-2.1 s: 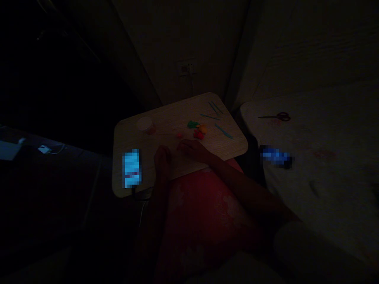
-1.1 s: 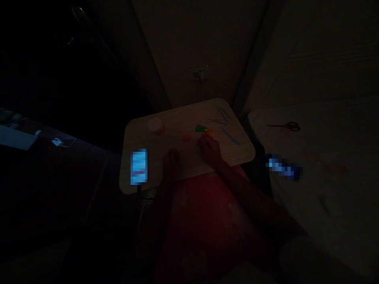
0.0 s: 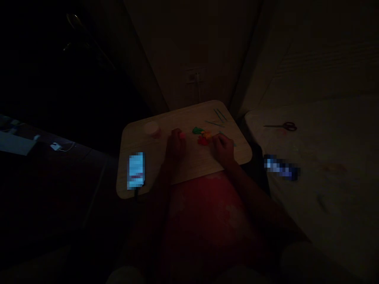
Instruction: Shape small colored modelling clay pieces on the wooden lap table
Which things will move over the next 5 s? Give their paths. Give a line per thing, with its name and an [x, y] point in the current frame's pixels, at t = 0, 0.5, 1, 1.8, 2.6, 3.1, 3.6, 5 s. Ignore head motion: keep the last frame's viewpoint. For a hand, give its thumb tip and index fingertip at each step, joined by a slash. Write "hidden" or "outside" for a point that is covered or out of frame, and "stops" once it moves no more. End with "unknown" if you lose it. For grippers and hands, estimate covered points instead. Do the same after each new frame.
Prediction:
red clay piece: [203, 141] [201, 141] [199, 142] hidden [188, 147] [184, 150] [188, 154] [189, 155]
yellow-orange clay piece: [207, 136] [204, 134] [198, 134] [199, 139] [206, 137] stops
left hand: [185, 135]/[183, 132] [189, 139]/[190, 145] [191, 146]/[188, 136] unknown
right hand: [214, 137]/[211, 143] [200, 145]/[203, 137] [200, 146]/[200, 139] [200, 147]/[198, 136] [207, 144]/[203, 137] [186, 153]/[186, 153] [190, 153]/[190, 157] [189, 156]/[191, 160]

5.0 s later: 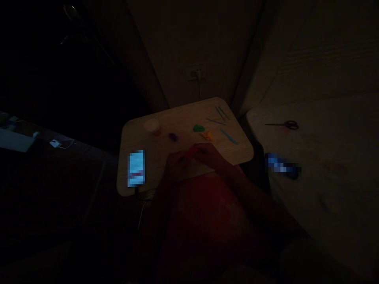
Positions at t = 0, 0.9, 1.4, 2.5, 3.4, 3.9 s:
red clay piece: [189, 153] [157, 135] hidden [148, 123] [165, 130] [177, 142]
left hand: [192, 155]/[189, 164] [158, 134]/[158, 132] unknown
right hand: [190, 154]/[192, 158] [194, 144]/[188, 144] [192, 149]/[189, 148] [192, 152]/[189, 155] [195, 146]/[194, 141] [184, 134]/[183, 134]

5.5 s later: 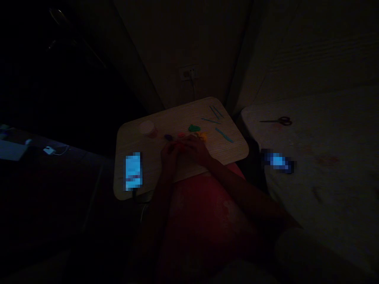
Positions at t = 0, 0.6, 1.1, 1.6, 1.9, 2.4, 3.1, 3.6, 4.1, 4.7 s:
left hand: [180, 144]/[179, 145] [182, 145]/[179, 147] [182, 146]/[179, 144] [185, 144]/[184, 150] [183, 145]/[182, 147] [186, 145]/[182, 146] [183, 147]/[186, 153] [180, 145]/[182, 153] [177, 145]/[181, 149] [181, 146]/[182, 154]
right hand: [183, 147]/[175, 142] [182, 148]/[180, 145] [183, 147]/[182, 145] [184, 147]/[183, 146] [183, 148]/[181, 144] [179, 146]/[180, 149] [182, 145]/[185, 154] [182, 144]/[185, 152] [181, 145]/[182, 150] [182, 146]/[185, 153]

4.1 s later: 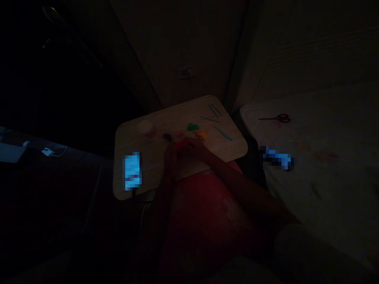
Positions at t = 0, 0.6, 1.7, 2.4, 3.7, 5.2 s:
left hand: [176, 144]/[180, 148] [180, 145]/[181, 153] [183, 146]/[183, 151] [185, 152]/[183, 151] unknown

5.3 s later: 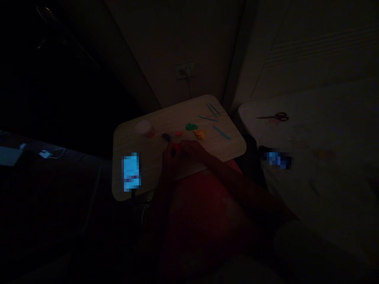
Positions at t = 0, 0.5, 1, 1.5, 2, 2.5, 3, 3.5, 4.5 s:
left hand: [182, 146]/[178, 151] [177, 145]/[179, 151] [179, 146]/[182, 151] [177, 145]/[179, 151] [172, 145]/[178, 150] [177, 145]/[180, 153] [174, 144]/[179, 153] [177, 145]/[178, 152] [180, 150]/[180, 151]

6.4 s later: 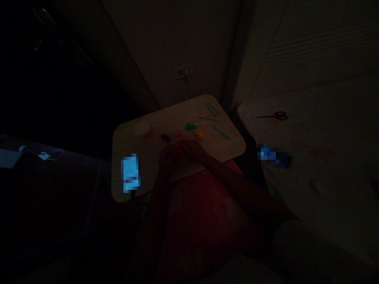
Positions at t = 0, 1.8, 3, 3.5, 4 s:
right hand: [177, 143]/[177, 150] [174, 152]/[181, 158] [178, 148]/[178, 146] [179, 148]/[177, 147] [177, 145]/[178, 146]

